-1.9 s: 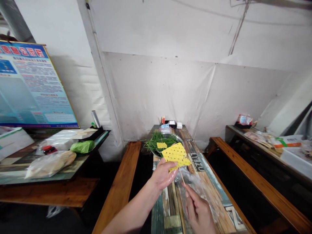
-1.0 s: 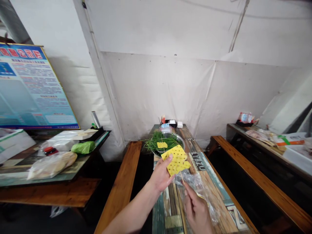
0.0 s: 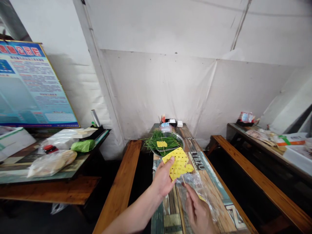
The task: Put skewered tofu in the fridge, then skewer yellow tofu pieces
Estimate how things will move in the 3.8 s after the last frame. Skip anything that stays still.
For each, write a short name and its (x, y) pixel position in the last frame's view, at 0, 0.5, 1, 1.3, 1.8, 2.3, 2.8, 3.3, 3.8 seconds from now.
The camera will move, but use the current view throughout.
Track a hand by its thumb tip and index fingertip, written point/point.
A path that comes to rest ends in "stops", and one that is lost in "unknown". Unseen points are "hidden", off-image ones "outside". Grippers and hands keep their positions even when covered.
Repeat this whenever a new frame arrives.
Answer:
yellow perforated tofu sheet: (178, 162) (181, 164) (181, 165) (180, 166) (180, 166) (184, 169) (184, 170) (187, 168) (177, 161)
bamboo skewer: (183, 180) (184, 178) (186, 178) (185, 179) (185, 180) (188, 181) (188, 183) (191, 181) (191, 190)
left hand: (176, 158)/(176, 156) (179, 161)/(181, 158) (176, 158)/(178, 156) (177, 158)/(178, 157) (178, 159)/(179, 158) (181, 162)/(181, 161) (179, 160)/(181, 157) (185, 162)/(185, 158) (178, 159)/(178, 158)
right hand: (189, 199)/(183, 184) (189, 199)/(185, 181) (192, 197)/(186, 181) (191, 197)/(185, 181) (191, 198)/(185, 182) (192, 196)/(187, 181) (194, 195)/(187, 185) (193, 184)/(188, 185) (201, 206)/(192, 201)

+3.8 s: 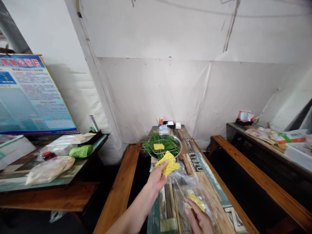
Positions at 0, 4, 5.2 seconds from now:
bamboo skewer: (181, 192) hidden (219, 227)
yellow perforated tofu sheet: hidden (199, 195) (186, 192)
left hand: (169, 161)/(169, 160) (194, 187)/(196, 186) (187, 190)/(187, 189)
right hand: (190, 208)/(183, 204) outside outside/(220, 228)

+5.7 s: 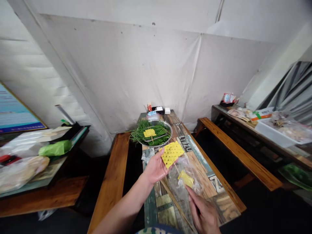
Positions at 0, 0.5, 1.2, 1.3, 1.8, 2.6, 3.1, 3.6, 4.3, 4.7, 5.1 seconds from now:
yellow perforated tofu sheet: (172, 154) (170, 153) (171, 155) (171, 155) (172, 155) (175, 155) (176, 156) (178, 156) stops
left hand: (164, 150)/(172, 147) (166, 151)/(172, 148) (167, 152)/(173, 150) (167, 152)/(173, 150) (168, 152)/(173, 149) (177, 160)/(177, 151) (179, 160)/(179, 152) (178, 156)/(180, 151) (179, 153)/(181, 150) (181, 155)/(182, 152) (177, 150)/(181, 149)
right hand: (192, 201)/(188, 187) (191, 199)/(188, 185) (194, 204)/(188, 188) (194, 204)/(188, 188) (194, 205)/(188, 190) (195, 206)/(189, 190) (195, 203)/(189, 188) (195, 202)/(189, 186) (196, 198)/(191, 183) (194, 196)/(188, 182) (193, 192)/(187, 179)

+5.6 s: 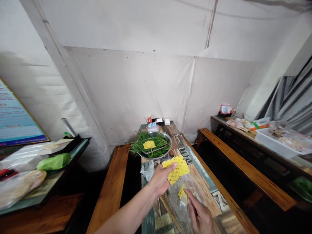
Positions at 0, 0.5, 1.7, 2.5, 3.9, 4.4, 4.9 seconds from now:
bamboo skewer: (183, 185) (184, 184) (183, 182) (184, 183) (154, 157) (154, 150) (154, 150)
yellow perforated tofu sheet: (176, 169) (176, 169) (175, 168) (177, 171) (150, 149) (151, 144) (151, 144)
left hand: (177, 166)/(179, 163) (175, 162)/(175, 158) (173, 161)/(174, 158) (174, 162)/(175, 162) (140, 159)/(141, 157) (139, 186)/(141, 186) (172, 208)/(170, 210)
right hand: (189, 205)/(184, 191) (190, 201)/(185, 187) (190, 196)/(184, 183) (192, 199)/(186, 187) (150, 157)/(150, 160) (159, 169)/(160, 172) (178, 225)/(176, 225)

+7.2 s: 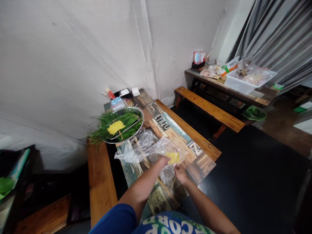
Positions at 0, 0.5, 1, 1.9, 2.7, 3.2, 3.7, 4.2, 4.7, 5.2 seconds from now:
yellow perforated tofu sheet: hidden hidden hidden (82, 182) (81, 190) (75, 195) (73, 198) (79, 200) (84, 199) (84, 203)
bamboo skewer: hidden hidden (126, 195) (118, 202) (122, 202) (125, 198) (127, 195) (122, 203) (125, 198) (123, 199)

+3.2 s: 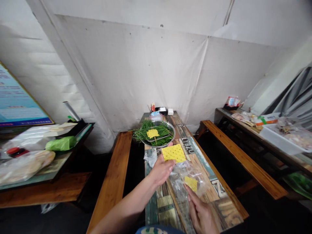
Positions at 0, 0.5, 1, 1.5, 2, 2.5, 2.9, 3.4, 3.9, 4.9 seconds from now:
yellow perforated tofu sheet: (174, 154) (176, 154) (177, 157) (176, 159) (177, 161) (176, 163) (177, 163) (179, 165) stops
left hand: (177, 161)/(174, 144) (179, 161)/(177, 146) (179, 161)/(178, 153) (175, 157)/(176, 155) (176, 158)/(177, 156) (175, 159)/(175, 158) (175, 159)/(176, 157) stops
right hand: (191, 202)/(184, 185) (191, 199)/(184, 183) (190, 198)/(183, 182) (190, 198)/(183, 182) (189, 195)/(183, 180) (188, 197)/(181, 181) (189, 198)/(183, 181) (190, 193)/(183, 179) (189, 190)/(183, 176) (191, 196)/(186, 177)

